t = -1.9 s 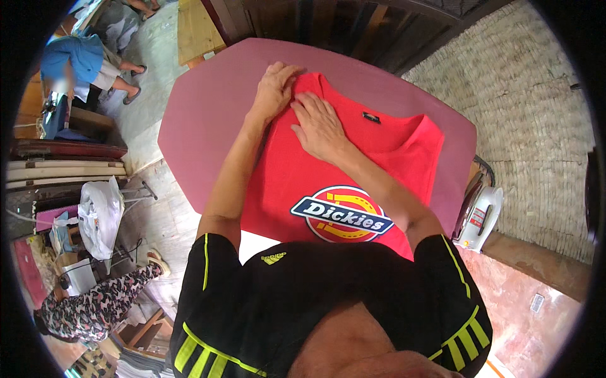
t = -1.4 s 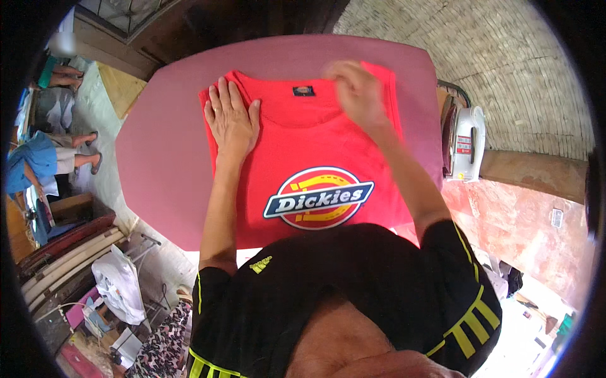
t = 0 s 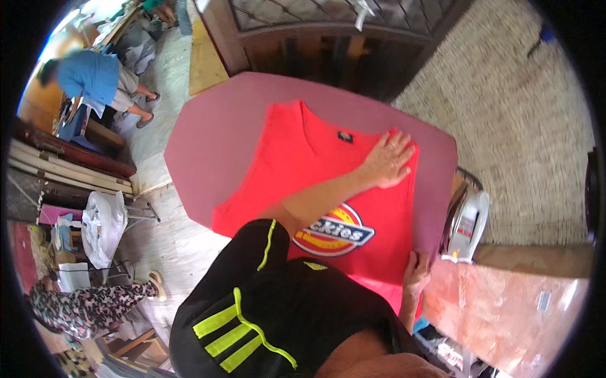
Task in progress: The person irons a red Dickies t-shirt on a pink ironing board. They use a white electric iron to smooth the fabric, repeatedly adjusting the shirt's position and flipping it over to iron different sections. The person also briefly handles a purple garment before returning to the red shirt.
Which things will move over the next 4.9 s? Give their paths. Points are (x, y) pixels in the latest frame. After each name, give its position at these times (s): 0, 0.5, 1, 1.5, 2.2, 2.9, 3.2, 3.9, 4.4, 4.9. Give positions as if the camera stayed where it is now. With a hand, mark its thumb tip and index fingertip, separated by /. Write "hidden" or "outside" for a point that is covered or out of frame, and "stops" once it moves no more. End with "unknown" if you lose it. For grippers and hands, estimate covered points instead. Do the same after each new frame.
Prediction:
red Dickies tank top: (333, 198) (348, 199) (330, 198) stops
left hand: (409, 170)/(413, 146) (405, 161)/(409, 138) (407, 163)/(411, 141) (365, 194)/(372, 178) (204, 322)/(214, 319) (206, 314)/(219, 317) (204, 311)/(216, 315) (209, 302)/(218, 307) (236, 207)/(226, 196) (225, 215)/(220, 211)

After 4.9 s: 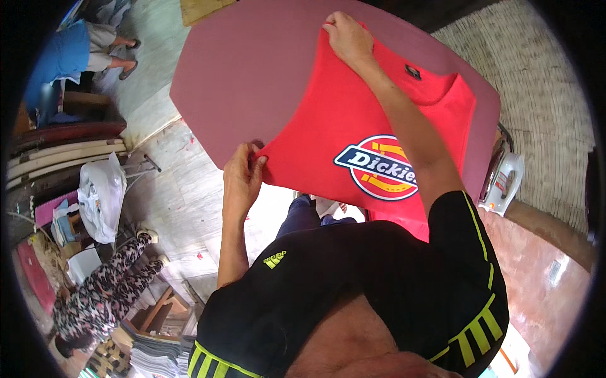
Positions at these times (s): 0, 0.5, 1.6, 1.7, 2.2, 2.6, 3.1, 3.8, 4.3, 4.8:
red Dickies tank top: (379, 130) (382, 128) (382, 128) (382, 128) (382, 128) (389, 125) (402, 130) (389, 120) (382, 114) (382, 114)
white electric iron: (502, 182) (502, 182) (491, 180) (494, 190) (458, 208) (460, 179) (458, 253) (440, 272) (441, 268) (462, 248)
left hand: (263, 157)/(256, 153) (364, 101)/(357, 72) unknown
right hand: (324, 26)/(327, 21) (389, 85)/(388, 74) (508, 164)/(504, 167) (508, 170)/(505, 171) (464, 210)/(469, 210) (469, 173)/(475, 173) (474, 252)/(468, 250) (454, 274)/(445, 275) (454, 270)/(447, 270) (472, 252)/(470, 247)

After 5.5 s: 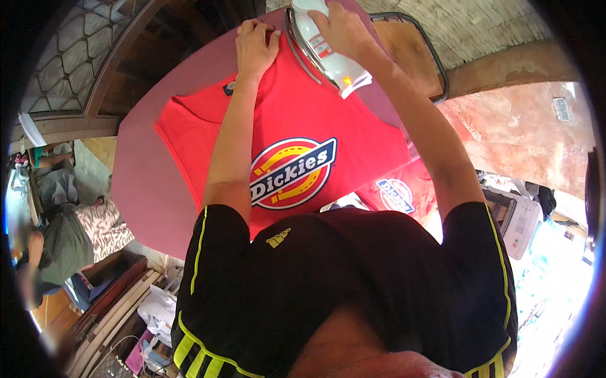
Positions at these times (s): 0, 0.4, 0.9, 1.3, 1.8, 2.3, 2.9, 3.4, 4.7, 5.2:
red Dickies tank top: (282, 134) (283, 135) (280, 137) (279, 139) (271, 139) (271, 139) (271, 139) (271, 139) (265, 151) (268, 146)
white electric iron: (322, 45) (323, 54) (334, 71) (341, 84) (316, 66) (299, 103) (305, 99) (391, 150) (249, 121) (211, 123)
left hand: (276, 33)/(271, 27) (274, 34)/(271, 35) (268, 33)/(265, 31) (267, 36)/(264, 38) (237, 118)/(203, 107) (201, 118)/(176, 108) (195, 114)/(174, 102) (194, 117)/(174, 107) (176, 113)/(158, 106) (165, 101)/(164, 102)
right hand: (310, 22)/(325, 16) (312, 27)/(330, 24) (320, 46)/(334, 43) (331, 62)/(340, 52) (299, 43)/(309, 39) (300, 98)/(298, 81) (282, 86)/(286, 68) (396, 146)/(406, 132) (242, 118)/(239, 96) (191, 119)/(203, 97)

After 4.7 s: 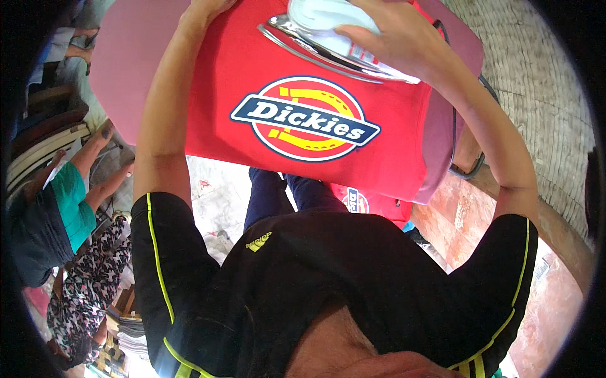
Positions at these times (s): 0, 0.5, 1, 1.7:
red Dickies tank top: (305, 80) (310, 78) (309, 76) (323, 75)
white electric iron: (336, 40) (294, 5) outside (325, 0)
right hand: (339, 31)/(352, 12) outside outside outside

